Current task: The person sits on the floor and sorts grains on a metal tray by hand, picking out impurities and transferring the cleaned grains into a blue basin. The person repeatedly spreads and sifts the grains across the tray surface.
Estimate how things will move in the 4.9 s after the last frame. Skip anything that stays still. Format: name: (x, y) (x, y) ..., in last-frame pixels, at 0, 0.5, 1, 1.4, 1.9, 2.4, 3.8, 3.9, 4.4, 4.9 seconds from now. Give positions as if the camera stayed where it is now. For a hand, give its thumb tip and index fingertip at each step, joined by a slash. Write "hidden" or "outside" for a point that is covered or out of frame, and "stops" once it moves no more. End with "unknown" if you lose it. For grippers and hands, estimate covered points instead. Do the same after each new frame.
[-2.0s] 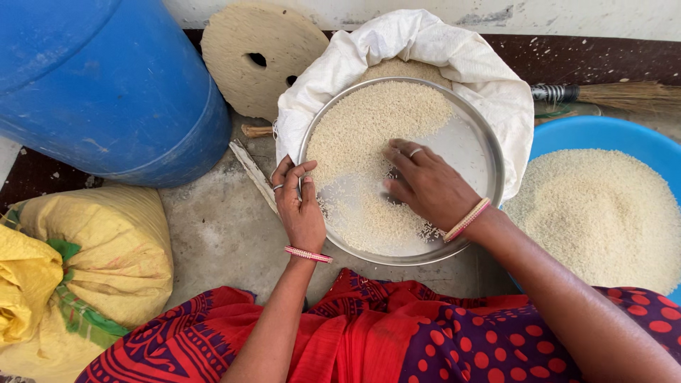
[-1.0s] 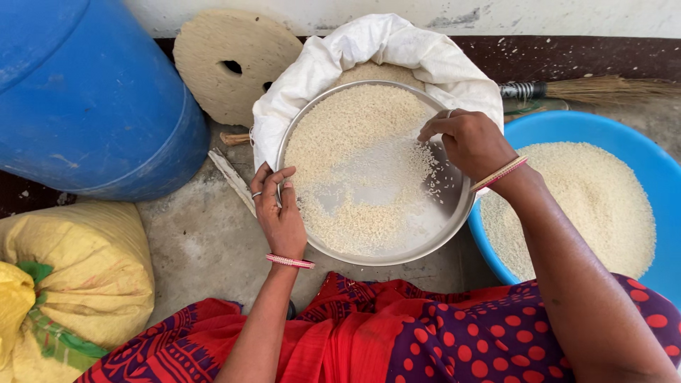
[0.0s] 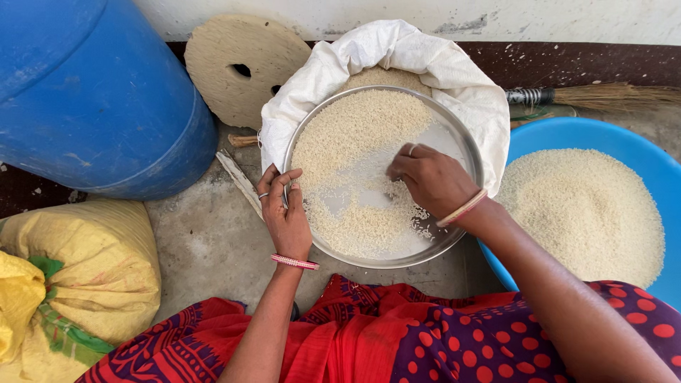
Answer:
left hand: (295, 186)/(302, 174) (296, 186)/(303, 175) (295, 187)/(303, 174) (292, 186)/(300, 176) (291, 182)/(302, 173) (285, 188)/(287, 166) stops
right hand: (400, 175)/(389, 173) (398, 173)/(380, 166) (380, 162)/(390, 156) (354, 248)/(359, 245) (382, 191)/(363, 184) (350, 196)/(334, 191) (355, 166)/(344, 152) (357, 164)/(343, 149) (429, 141)/(422, 133) (447, 139)/(434, 134)

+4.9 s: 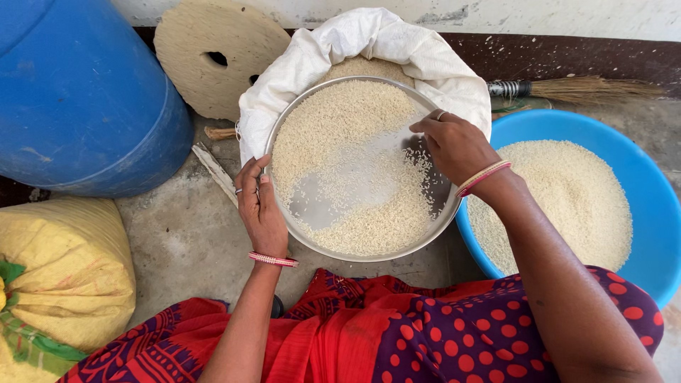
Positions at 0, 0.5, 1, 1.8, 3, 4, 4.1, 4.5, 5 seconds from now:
right hand: (430, 132)/(417, 127) (384, 157)/(370, 145) (329, 173)/(324, 165) (432, 127)/(418, 122) (355, 156)/(349, 156) (404, 154)/(390, 145) (376, 182)/(369, 182) (350, 192)/(337, 190) (348, 184)/(319, 181)

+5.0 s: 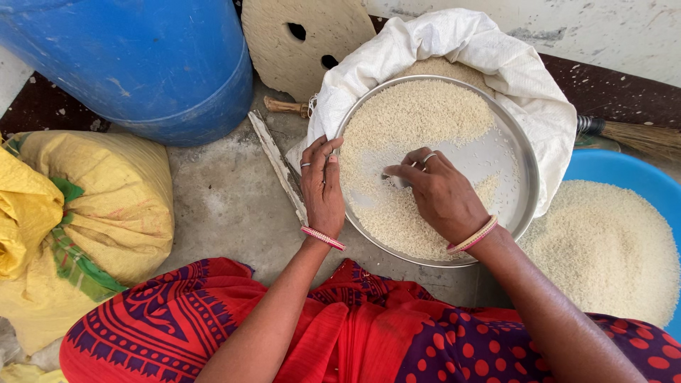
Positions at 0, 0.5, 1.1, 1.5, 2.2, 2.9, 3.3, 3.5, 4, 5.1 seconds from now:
portion of rice grains: (413, 162) (413, 162) (408, 159) (411, 166) (420, 168) (418, 168) (417, 167) (423, 164) stops
left hand: (332, 158)/(342, 141) (331, 158)/(342, 142) (332, 157)/(340, 141) (333, 158)/(330, 136) (335, 155)/(332, 134) (334, 156)/(336, 137) (334, 155)/(336, 136) (338, 153)/(339, 136) (338, 152)/(339, 135) (348, 169)/(328, 134)
right hand: (419, 178)/(389, 170) (398, 186)/(388, 176) (374, 224)/(383, 224) (350, 172)/(344, 152) (461, 145)/(451, 149) (417, 136)/(399, 142) (369, 142)/(355, 140) (394, 183)/(382, 194) (454, 163)/(435, 163) (512, 137)/(499, 129)

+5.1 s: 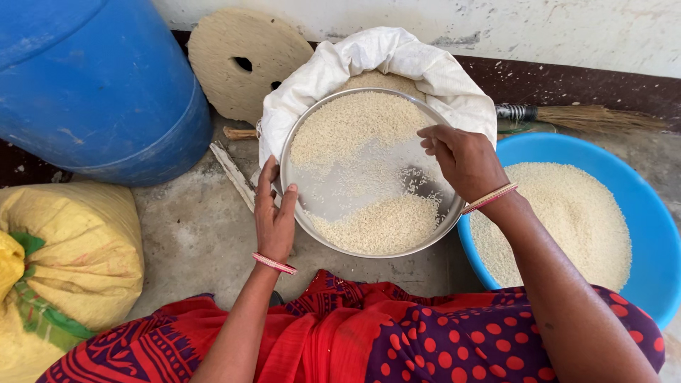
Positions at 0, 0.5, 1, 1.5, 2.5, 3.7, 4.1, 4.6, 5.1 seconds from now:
right hand: (432, 139)/(421, 133) (360, 198)/(350, 193) (337, 161)/(331, 147) (393, 141)/(386, 139) (413, 160)/(400, 166) (408, 170)/(394, 167) (414, 168)/(401, 165) (416, 166)/(405, 165) (408, 176)/(397, 173)

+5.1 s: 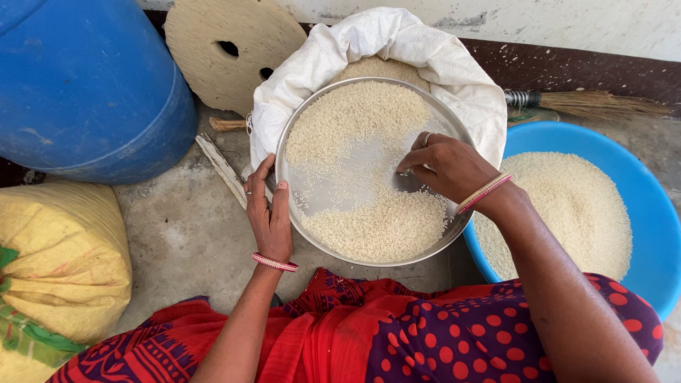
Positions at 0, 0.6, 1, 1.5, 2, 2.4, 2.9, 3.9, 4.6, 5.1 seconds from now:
left hand: (283, 185)/(273, 155) (285, 184)/(275, 156) (288, 182)/(277, 155) (287, 185)/(277, 157) (288, 186)/(278, 160) (288, 185)/(278, 158) (299, 189)/(273, 152) (399, 200)/(380, 142) (476, 203)/(473, 163) (304, 170)/(296, 140)
right hand: (413, 172)/(401, 168) (400, 168)/(411, 167) (399, 194)/(394, 192) (358, 175)/(338, 161) (329, 165)/(313, 150) (444, 125)/(433, 112) (442, 151)/(442, 125) (453, 145)/(457, 111) (473, 130)/(465, 102) (425, 142)/(420, 120)

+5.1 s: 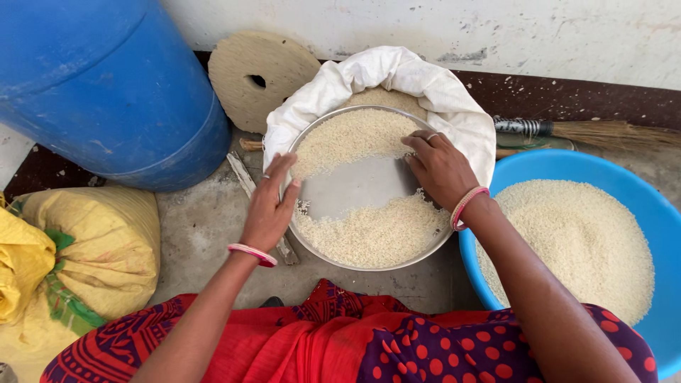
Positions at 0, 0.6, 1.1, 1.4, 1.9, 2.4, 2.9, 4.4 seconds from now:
left hand: (300, 180)/(296, 155) (297, 191)/(305, 172) (292, 193)/(305, 178) (288, 193)/(305, 179) (288, 192)/(306, 181) stops
right hand: (410, 160)/(407, 141) (406, 149)/(399, 145) (392, 172)/(377, 165) (397, 173)/(380, 171) (389, 184)/(370, 177) (381, 191)/(354, 188) (381, 197)/(354, 189) (366, 193)/(369, 187)

